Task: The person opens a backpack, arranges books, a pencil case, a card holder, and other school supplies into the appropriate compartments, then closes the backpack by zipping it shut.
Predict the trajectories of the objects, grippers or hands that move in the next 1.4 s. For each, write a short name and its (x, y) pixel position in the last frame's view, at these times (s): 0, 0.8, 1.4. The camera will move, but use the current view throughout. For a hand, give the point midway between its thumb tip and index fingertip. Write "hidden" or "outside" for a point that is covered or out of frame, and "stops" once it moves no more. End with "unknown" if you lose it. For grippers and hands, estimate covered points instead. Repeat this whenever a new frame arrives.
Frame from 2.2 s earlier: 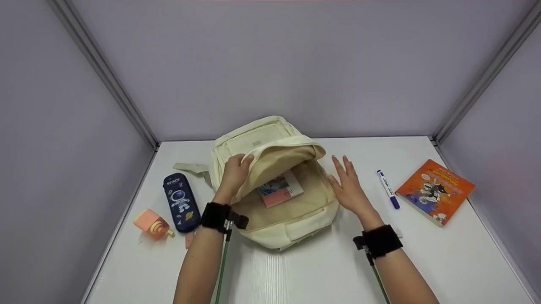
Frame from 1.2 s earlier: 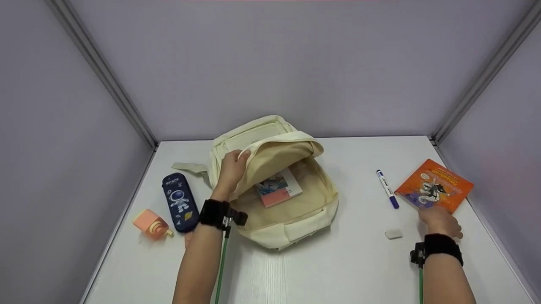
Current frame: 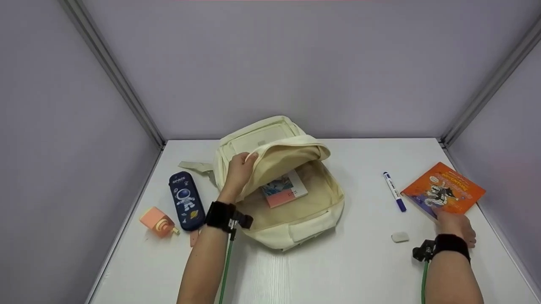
orange book with cartoon cover: (443, 193) (445, 190) (444, 181)
right hand: (447, 216) (454, 207) (459, 190)

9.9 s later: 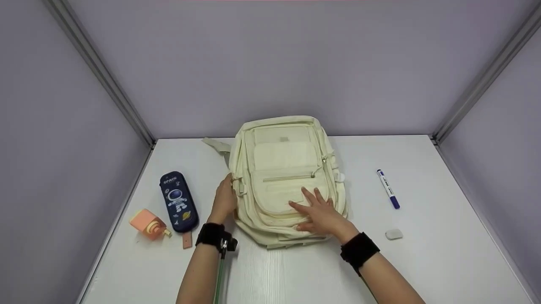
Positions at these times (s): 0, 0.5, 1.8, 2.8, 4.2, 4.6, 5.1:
left hand: (231, 180) (231, 186) (232, 196) (228, 221) (253, 234) (247, 229) (244, 232)

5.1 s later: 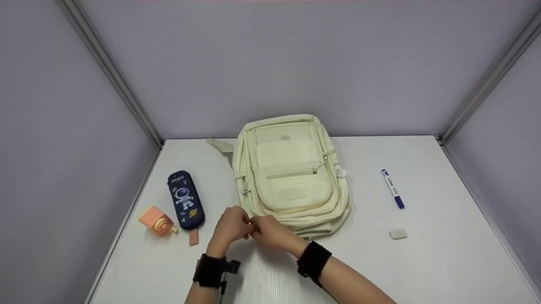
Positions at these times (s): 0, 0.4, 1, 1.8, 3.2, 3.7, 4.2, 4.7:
left hand: (249, 229) (251, 212) (243, 210) (242, 208) (241, 206) (284, 212) (296, 216) (294, 214)
right hand: (250, 231) (247, 228) (252, 229) (277, 228) (312, 228) (310, 225) (310, 225) (320, 227)

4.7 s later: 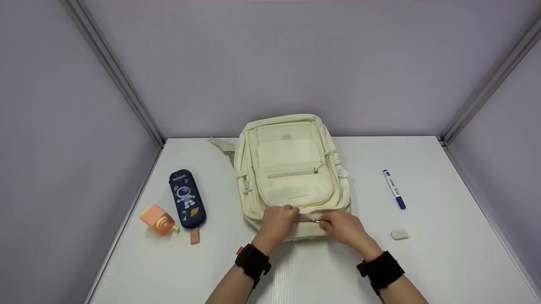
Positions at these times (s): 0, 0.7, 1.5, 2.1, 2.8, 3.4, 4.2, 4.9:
left hand: (295, 214) (293, 218) (318, 216) (315, 219) (317, 219) (315, 222) (310, 230) (307, 225)
right hand: (321, 227) (348, 216) (345, 217) (350, 215) (353, 201) (350, 193) (348, 184) (347, 173)

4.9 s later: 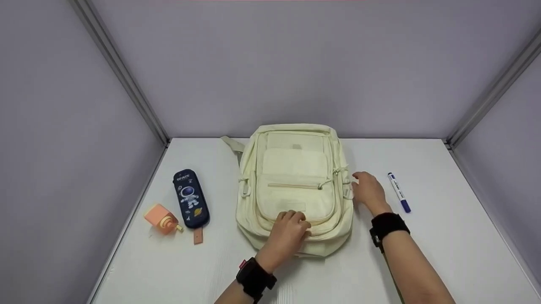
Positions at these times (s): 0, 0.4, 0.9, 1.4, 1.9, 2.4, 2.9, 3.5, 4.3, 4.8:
left hand: (310, 232) (311, 235) (308, 233) (308, 230) (310, 222) stops
right hand: (352, 179) (342, 172) (339, 173) (340, 177) (339, 175) (342, 191) (346, 212) (344, 223) (317, 230) (310, 233)

